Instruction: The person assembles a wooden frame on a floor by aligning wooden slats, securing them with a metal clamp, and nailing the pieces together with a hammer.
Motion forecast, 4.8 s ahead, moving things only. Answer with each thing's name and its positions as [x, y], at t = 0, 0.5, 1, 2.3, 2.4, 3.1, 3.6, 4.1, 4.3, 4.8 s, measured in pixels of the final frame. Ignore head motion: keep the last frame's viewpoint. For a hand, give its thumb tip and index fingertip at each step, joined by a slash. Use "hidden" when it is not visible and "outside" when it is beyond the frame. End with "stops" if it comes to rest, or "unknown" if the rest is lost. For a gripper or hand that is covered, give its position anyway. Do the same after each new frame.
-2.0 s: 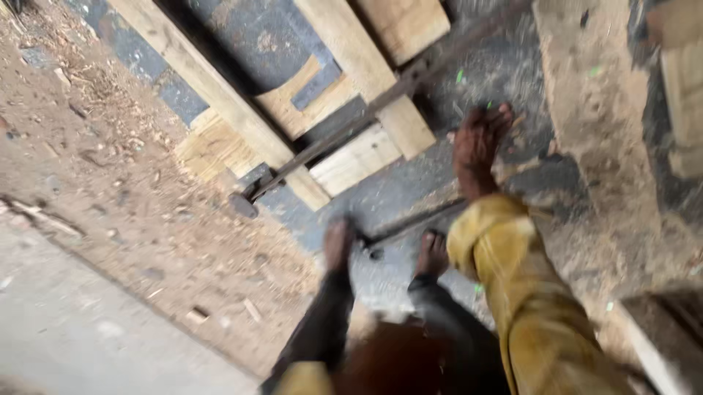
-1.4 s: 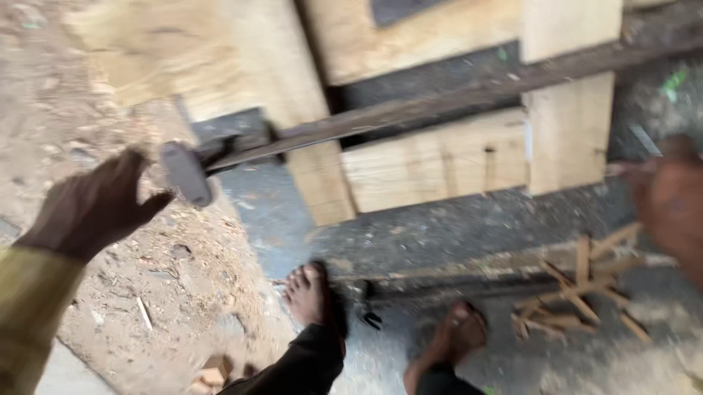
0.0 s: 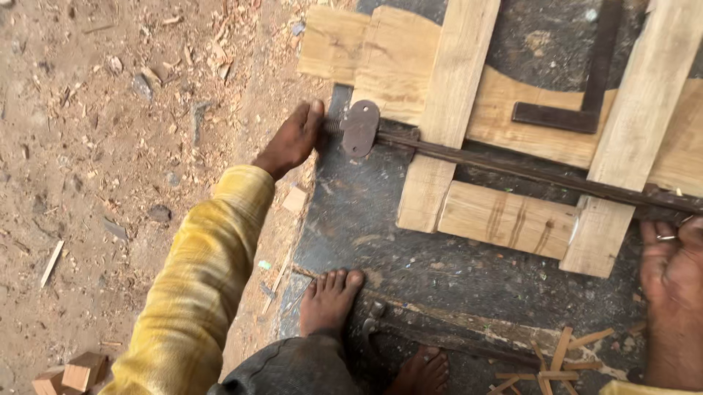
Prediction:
long metal bar clamp: [577, 184] [630, 184] [665, 193] [665, 202] [663, 198] [615, 187] [618, 190] [624, 196] [642, 198] [625, 192]
left hand: [318, 107]/[315, 109] [332, 106]/[332, 125] [320, 117]/[317, 136] [329, 126]/[326, 131] [326, 118]/[329, 120] [332, 105]/[337, 124] [310, 103]/[323, 111] [325, 112]/[332, 131] [329, 118]/[336, 133] [313, 113]/[328, 142]
right hand: [676, 220]/[684, 214] [689, 216]/outside outside [697, 209]/outside [690, 207]/[702, 224] [697, 205]/[700, 199] [690, 204]/[700, 221] outside outside outside

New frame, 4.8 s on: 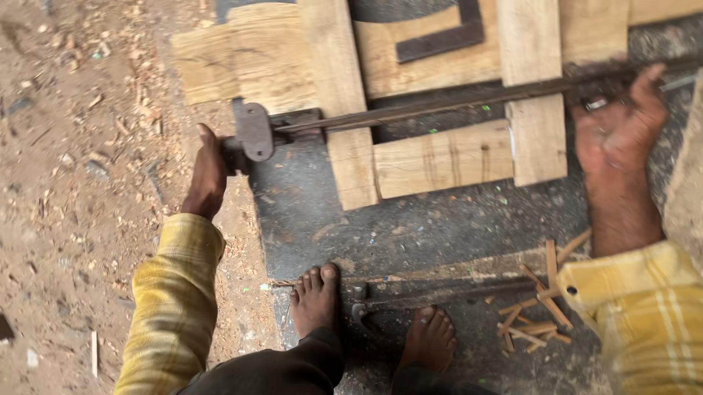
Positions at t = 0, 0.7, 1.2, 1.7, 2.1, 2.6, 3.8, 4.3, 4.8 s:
long steel nail: [679, 83] [683, 95] [686, 104] [694, 100] [693, 95] [682, 92] outside outside outside
left hand: [207, 130]/[239, 154] [217, 126]/[237, 133] [216, 127]/[243, 149] [201, 129]/[234, 136] [202, 132]/[232, 139] [208, 141]/[234, 151] [214, 134]/[242, 146] [225, 142]/[244, 152] [227, 144]/[238, 145]
right hand: [654, 73]/[630, 54] [651, 77]/[624, 65] [665, 84]/[646, 78] [666, 78]/[655, 73] [666, 75]/[656, 67] [663, 70]/[654, 61] [677, 72]/[663, 72] [683, 72]/[668, 69] [678, 69]/[666, 60]

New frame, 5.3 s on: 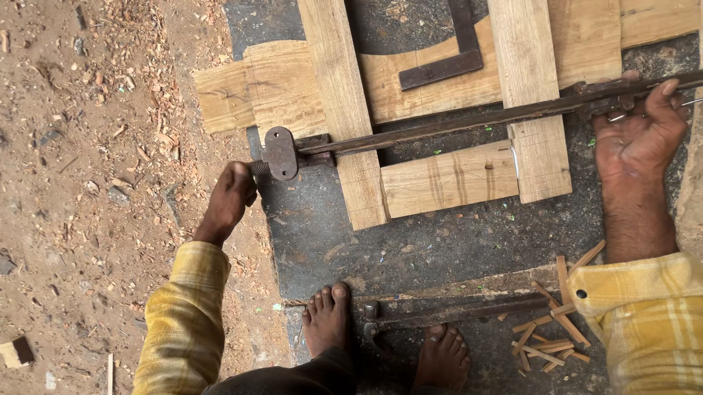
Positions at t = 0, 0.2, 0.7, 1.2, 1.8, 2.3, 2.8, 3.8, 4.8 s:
long metal bar clamp: [500, 116] [498, 118] [515, 110] [496, 105] stops
long steel nail: [691, 102] [686, 102] [674, 102] [596, 116] [601, 111] [668, 93] [672, 74] [620, 76] [607, 88]
left hand: [242, 164]/[255, 174] [240, 160]/[261, 174] [254, 157]/[266, 176] [253, 154]/[267, 175] [251, 153]/[268, 173] [251, 154]/[267, 174] [265, 161]/[257, 150] [237, 164]/[233, 165] [235, 172]/[218, 154]
right hand: [664, 82]/[659, 85] [663, 86]/[640, 83] outside/[635, 90] [587, 133]/[586, 134] [587, 127]/[584, 127] [653, 106]/[650, 110] [661, 101]/[663, 90] [621, 99]/[628, 95] [597, 122]/[614, 122]

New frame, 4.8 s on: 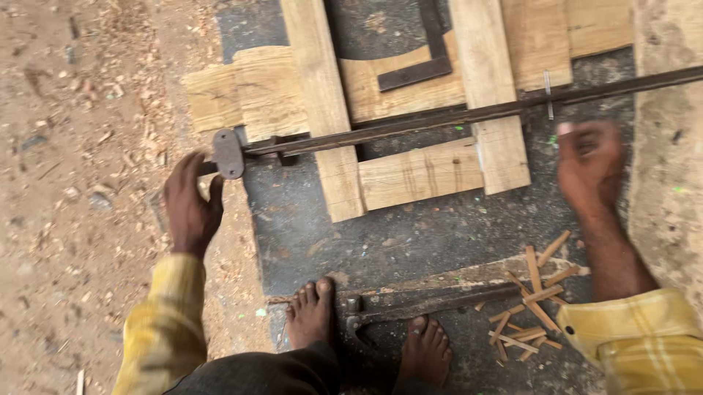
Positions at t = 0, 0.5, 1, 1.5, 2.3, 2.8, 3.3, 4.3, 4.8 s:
L-shaped reddish wooden block: hidden hidden hidden hidden hidden hidden outside outside [528, 383]
left hand: [220, 179]/[204, 161] [236, 187]/[192, 166] [223, 183]/[227, 171] [243, 183]/[235, 166] [219, 201]/[211, 177] [369, 188]/[378, 163] [433, 260]/[450, 238] [423, 335]/[442, 300] [389, 383]/[408, 313]
right hand: [556, 132]/[571, 133] [539, 140]/[550, 128] [535, 137]/[540, 127] [530, 135]/[524, 133] [577, 165]/[575, 157] [463, 366]/[474, 350] outside outside [537, 384]/[526, 352]

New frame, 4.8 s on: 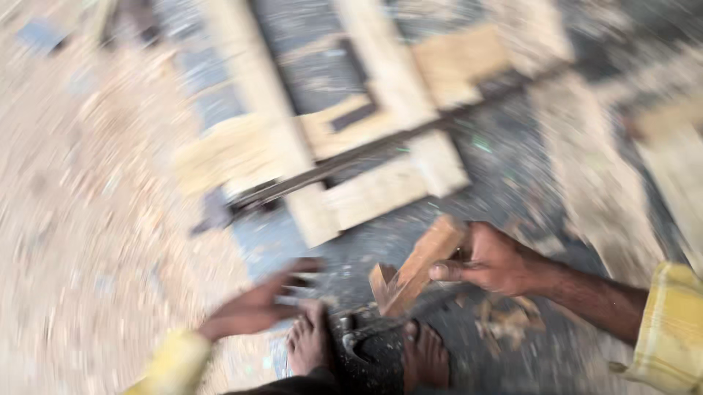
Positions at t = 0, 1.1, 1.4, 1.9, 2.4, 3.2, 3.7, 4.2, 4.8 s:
L-shaped reddish wooden block: [417, 267] [241, 153] [239, 141] [235, 131] [234, 129] [226, 126] [222, 126] [224, 136] [231, 155]
left hand: [327, 319]/[338, 262] [252, 174]/[251, 165] [253, 163]/[247, 151] [265, 165]/[239, 144] [260, 163]/[242, 147] [252, 151]/[239, 143] [249, 152]/[236, 139] [251, 164]/[231, 142] [253, 207]/[254, 183]
right hand: [435, 275]/[427, 258] [345, 165]/[342, 170] [347, 166]/[344, 170] [345, 164]/[343, 170] [292, 141]/[286, 134] [290, 112]/[283, 107] [291, 114]/[284, 109] [288, 114]/[283, 109] [285, 115]/[281, 109]

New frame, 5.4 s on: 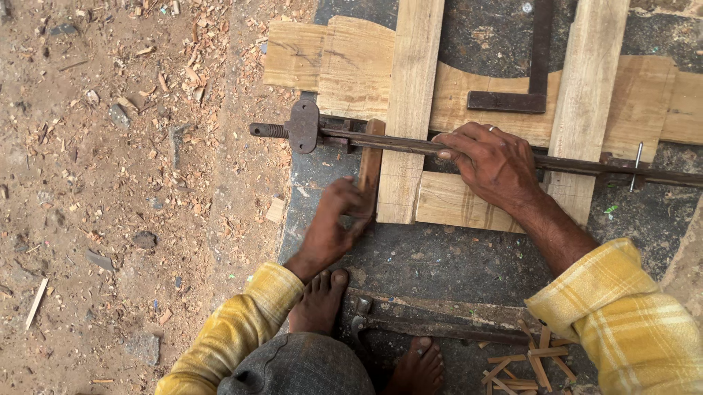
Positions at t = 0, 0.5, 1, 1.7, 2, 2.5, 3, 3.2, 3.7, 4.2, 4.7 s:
L-shaped reddish wooden block: [370, 165] [371, 176] [369, 184] [373, 169] [373, 170] [370, 179] [375, 164] [369, 167] [368, 168] [368, 171] [369, 165]
left hand: [366, 221]/[361, 197] [376, 226]/[360, 195] [367, 218]/[360, 183] [381, 189]/[368, 167] [379, 189]/[367, 170] [379, 189]/[369, 169] [377, 193]/[368, 172] [376, 188]/[364, 171] [379, 189]/[366, 172] [374, 191]/[362, 174] [343, 164]/[365, 170]
right hand: [446, 157]/[441, 145] [446, 158]/[441, 145] [447, 157]/[440, 143] [444, 157]/[441, 146] [443, 158]/[443, 146] [370, 167]/[372, 129] [387, 226]/[374, 211] [396, 225]/[384, 207] [448, 147]/[447, 139] [394, 224]/[381, 196] [386, 235]/[352, 200]

